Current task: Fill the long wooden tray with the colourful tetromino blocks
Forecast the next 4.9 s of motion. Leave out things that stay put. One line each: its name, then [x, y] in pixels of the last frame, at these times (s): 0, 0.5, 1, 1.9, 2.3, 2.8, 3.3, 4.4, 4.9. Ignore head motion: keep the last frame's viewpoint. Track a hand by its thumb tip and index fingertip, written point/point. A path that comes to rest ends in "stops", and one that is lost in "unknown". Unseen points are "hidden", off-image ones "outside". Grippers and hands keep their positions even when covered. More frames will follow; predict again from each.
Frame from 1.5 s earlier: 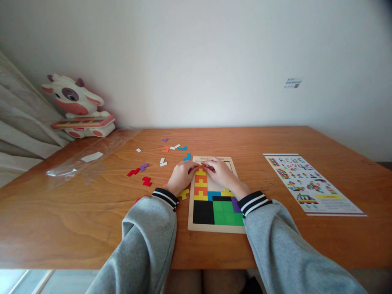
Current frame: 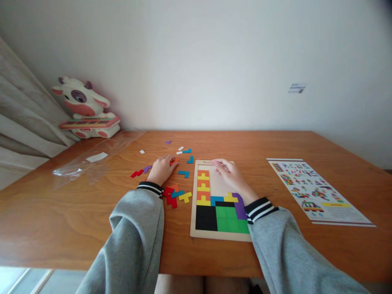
orange U-shaped block: [173, 160] [177, 161] [184, 160] [198, 164] [201, 167] [208, 168] [221, 182] [217, 181] [215, 180]
yellow T-shaped block: [186, 196] [186, 196] [186, 196] [179, 204] [181, 201] [226, 163] [219, 174] hidden hidden
yellow T-shaped block: [230, 198] [230, 198] [230, 198] [230, 198] [230, 198] [230, 198] [230, 198] [233, 208] [228, 190]
left hand: [177, 163]/[175, 161] [175, 163]/[179, 159] [187, 166]/[192, 166] [197, 168]/[196, 163] [197, 166]/[198, 165] [205, 169]/[204, 164] [218, 181]/[216, 180] [213, 180]/[210, 178] [211, 178]/[209, 176]
right hand: [215, 163]/[211, 163] [214, 165]/[211, 164] [182, 206]/[183, 193] [177, 213]/[182, 201] [183, 206]/[182, 201] [222, 169]/[223, 166] [218, 179]/[216, 179] [228, 201]/[230, 198] [225, 184]/[226, 181]

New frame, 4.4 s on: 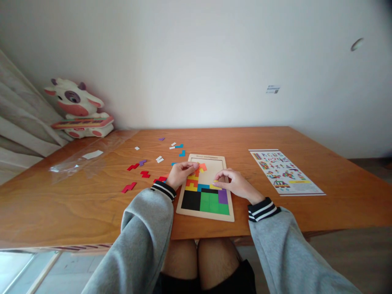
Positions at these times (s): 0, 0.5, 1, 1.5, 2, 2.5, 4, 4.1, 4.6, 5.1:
orange U-shaped block: [203, 167] [202, 166] [203, 166] [203, 167] [202, 166] [208, 174] [210, 168] [209, 171] [207, 167] [206, 170]
yellow T-shaped block: hidden hidden hidden hidden hidden hidden [205, 168] [205, 168] [204, 171] [204, 178]
yellow T-shaped block: [216, 186] [213, 173] [213, 173] [213, 170] stops
purple L-shaped block: [222, 184] [222, 184] [222, 184] [220, 179] stops
left hand: [200, 166]/[199, 167] [198, 165]/[197, 165] [199, 165]/[198, 165] [200, 167]/[199, 167] [200, 166]/[198, 166] [205, 173]/[204, 173] [204, 169]/[203, 167] [205, 170]/[203, 167] [207, 176]/[203, 172] [197, 170]/[197, 170]
right hand: [214, 183]/[216, 182] [211, 171]/[213, 169] [214, 176]/[216, 177] [219, 181]/[221, 179] [217, 178]/[213, 176] [213, 179]/[211, 175] [211, 175]/[209, 174] [208, 175]/[207, 174] [209, 172]/[208, 172] [208, 175]/[208, 176]

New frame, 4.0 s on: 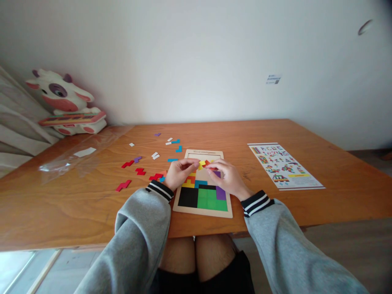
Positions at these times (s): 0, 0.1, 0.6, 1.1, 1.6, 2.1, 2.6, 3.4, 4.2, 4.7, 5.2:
orange U-shaped block: [206, 164] [206, 167] [204, 163] [203, 166] [203, 167] [204, 165] [200, 171] [202, 174] stops
yellow T-shaped block: [202, 163] [202, 164] [200, 167] [201, 175] [200, 177] stops
purple L-shaped block: [217, 173] [217, 173] [217, 173] [217, 173] [217, 173] [217, 173] [217, 173] [217, 173] [217, 173] [215, 174] [221, 159]
left hand: [200, 165]/[199, 163] [201, 166]/[200, 163] [204, 172]/[200, 168] [194, 166]/[194, 166] [197, 171]/[197, 167] [194, 175]/[200, 172] [191, 180]/[200, 180] [192, 181]/[201, 183] [197, 181]/[204, 180] [197, 180]/[203, 180] [197, 177]/[201, 177]
right hand: [208, 171]/[206, 169] [205, 171]/[203, 170] [206, 168]/[205, 168] [205, 171]/[205, 172] [203, 173]/[204, 173] [207, 167]/[204, 163] [203, 171]/[202, 169] [201, 173]/[201, 171] [212, 167]/[210, 167] [215, 178]/[216, 173] [217, 163]/[215, 161]

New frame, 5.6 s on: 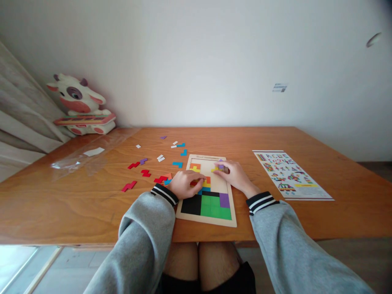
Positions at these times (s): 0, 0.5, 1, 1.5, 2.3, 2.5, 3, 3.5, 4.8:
yellow T-shaped block: [215, 170] [211, 171] [197, 158] [168, 149] [183, 170] [193, 168] [199, 168] [202, 172] [203, 173]
purple L-shaped block: [221, 166] [219, 166] [226, 159] [226, 163] [231, 164] [230, 167] stops
left hand: [202, 182]/[206, 182] [207, 175]/[206, 165] [194, 160]/[193, 159] [166, 152]/[166, 153] [178, 171]/[178, 170] [190, 169]/[190, 168] [198, 169]/[198, 169] [193, 171]/[196, 169] [168, 181]/[170, 173]
right hand: [214, 171]/[214, 165] [210, 174]/[210, 165] [222, 164]/[218, 163] [222, 170]/[219, 164] [230, 162]/[230, 164] [230, 163]/[230, 165] [201, 167]/[199, 166] [202, 168]/[201, 169] [212, 161]/[210, 159]

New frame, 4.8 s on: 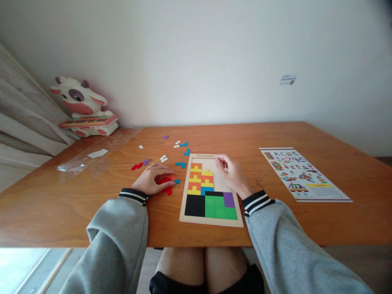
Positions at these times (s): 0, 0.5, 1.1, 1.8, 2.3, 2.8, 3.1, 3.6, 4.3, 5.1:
wooden puzzle tray: [211, 188] [211, 188] [211, 188] [211, 188] [211, 188] [211, 188] [211, 188] [211, 188] [211, 188] [210, 196]
orange U-shaped block: [171, 176] [171, 173] [176, 168] [204, 162] [208, 165] [206, 167] [206, 167] [206, 172] stops
left hand: [172, 182]/[174, 174] [175, 179]/[176, 167] [180, 165]/[176, 162] [203, 162]/[202, 161] [199, 170]/[206, 169] [200, 173]/[206, 171] [200, 173]/[206, 172] [199, 173]/[205, 173] [193, 168]/[199, 165] [183, 163]/[186, 162]
right hand: [217, 161]/[214, 159] [221, 160]/[220, 155] [214, 163]/[211, 160] [208, 165]/[206, 161] [215, 165]/[212, 163] [213, 168]/[209, 166] [212, 168]/[209, 166] [216, 169]/[209, 166] [215, 168]/[210, 166] [221, 166]/[216, 162]

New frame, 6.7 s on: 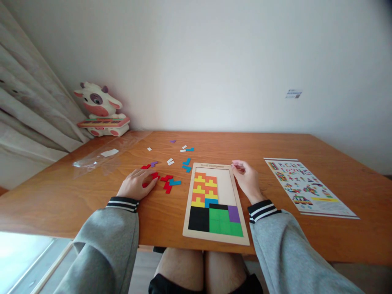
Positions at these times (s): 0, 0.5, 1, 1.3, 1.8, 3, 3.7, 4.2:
red Z-shaped block: [155, 176] [157, 174] [183, 165] [196, 160] [202, 160] [220, 160] stops
left hand: [157, 179]/[157, 174] [160, 176]/[156, 170] [185, 167]/[183, 162] [196, 160]/[194, 159] [200, 164]/[199, 161] [184, 167]/[189, 165] [186, 165]/[185, 160] [181, 164]/[184, 160]
right hand: [233, 165]/[233, 163] [233, 167]/[233, 162] [230, 166]/[230, 161] [226, 164]/[224, 161] [205, 165]/[204, 159] [221, 160]/[220, 154] [223, 162]/[222, 158] [223, 162]/[222, 158]

